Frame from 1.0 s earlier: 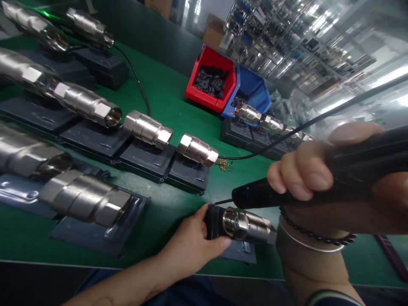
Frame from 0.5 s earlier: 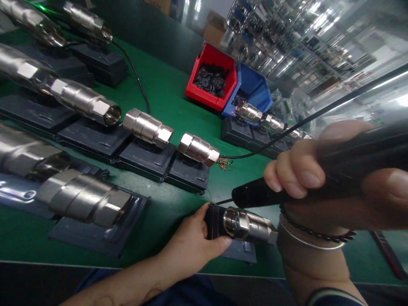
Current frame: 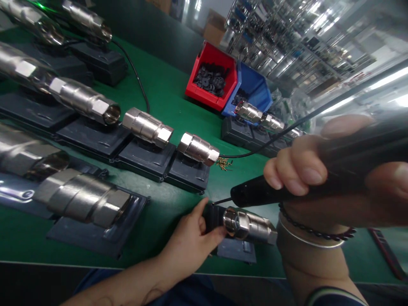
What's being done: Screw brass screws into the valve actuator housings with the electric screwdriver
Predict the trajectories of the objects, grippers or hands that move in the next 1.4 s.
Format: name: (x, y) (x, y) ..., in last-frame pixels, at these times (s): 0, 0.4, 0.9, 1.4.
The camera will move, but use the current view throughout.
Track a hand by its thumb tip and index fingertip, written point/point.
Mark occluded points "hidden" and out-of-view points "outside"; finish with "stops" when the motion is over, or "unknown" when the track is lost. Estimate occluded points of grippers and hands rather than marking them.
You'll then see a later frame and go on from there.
black electric screwdriver: (330, 165) (341, 172) (355, 170) (321, 162)
left hand: (222, 226)/(208, 200) (210, 213)/(216, 211) (222, 234)/(207, 200) (230, 241)/(222, 212)

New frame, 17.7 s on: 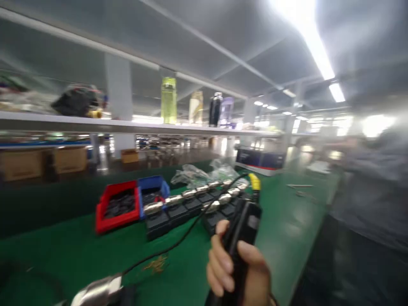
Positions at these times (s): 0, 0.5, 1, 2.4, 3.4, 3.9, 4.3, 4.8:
black electric screwdriver: (241, 242) (246, 242) (229, 263) (182, 285) hidden hidden hidden (83, 301)
right hand: (247, 247)/(227, 236) (243, 260)/(222, 240) (225, 296)/(211, 264) outside/(172, 285) unknown

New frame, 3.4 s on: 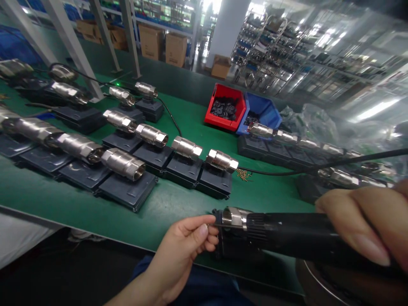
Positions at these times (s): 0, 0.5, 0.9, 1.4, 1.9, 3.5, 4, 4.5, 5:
black electric screwdriver: hidden hidden hidden (270, 158) (252, 146) hidden hidden hidden outside
steel valve with dark actuator housing: (236, 231) (236, 231) (236, 231) (239, 227) (241, 232) (244, 233) stops
small brass screw: hidden (214, 225) hidden hidden hidden hidden (220, 256) (216, 265) (228, 278)
left hand: (213, 229)/(213, 221) (215, 227)/(209, 227) (214, 220)/(201, 197) (234, 242)/(229, 217) (232, 242)/(227, 219) (222, 253)/(233, 247) (227, 269)/(225, 268) (237, 281)/(216, 277) (224, 282)/(215, 231)

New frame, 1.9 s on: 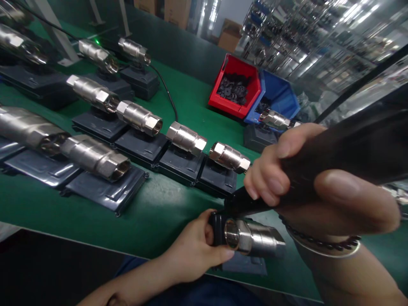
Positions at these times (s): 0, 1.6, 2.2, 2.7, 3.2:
small brass screw: hidden hidden (219, 274) (214, 283) outside
left hand: (232, 252)/(226, 222) (226, 289)/(238, 273) (227, 290)/(223, 287) outside/(212, 294) (220, 295)/(212, 237)

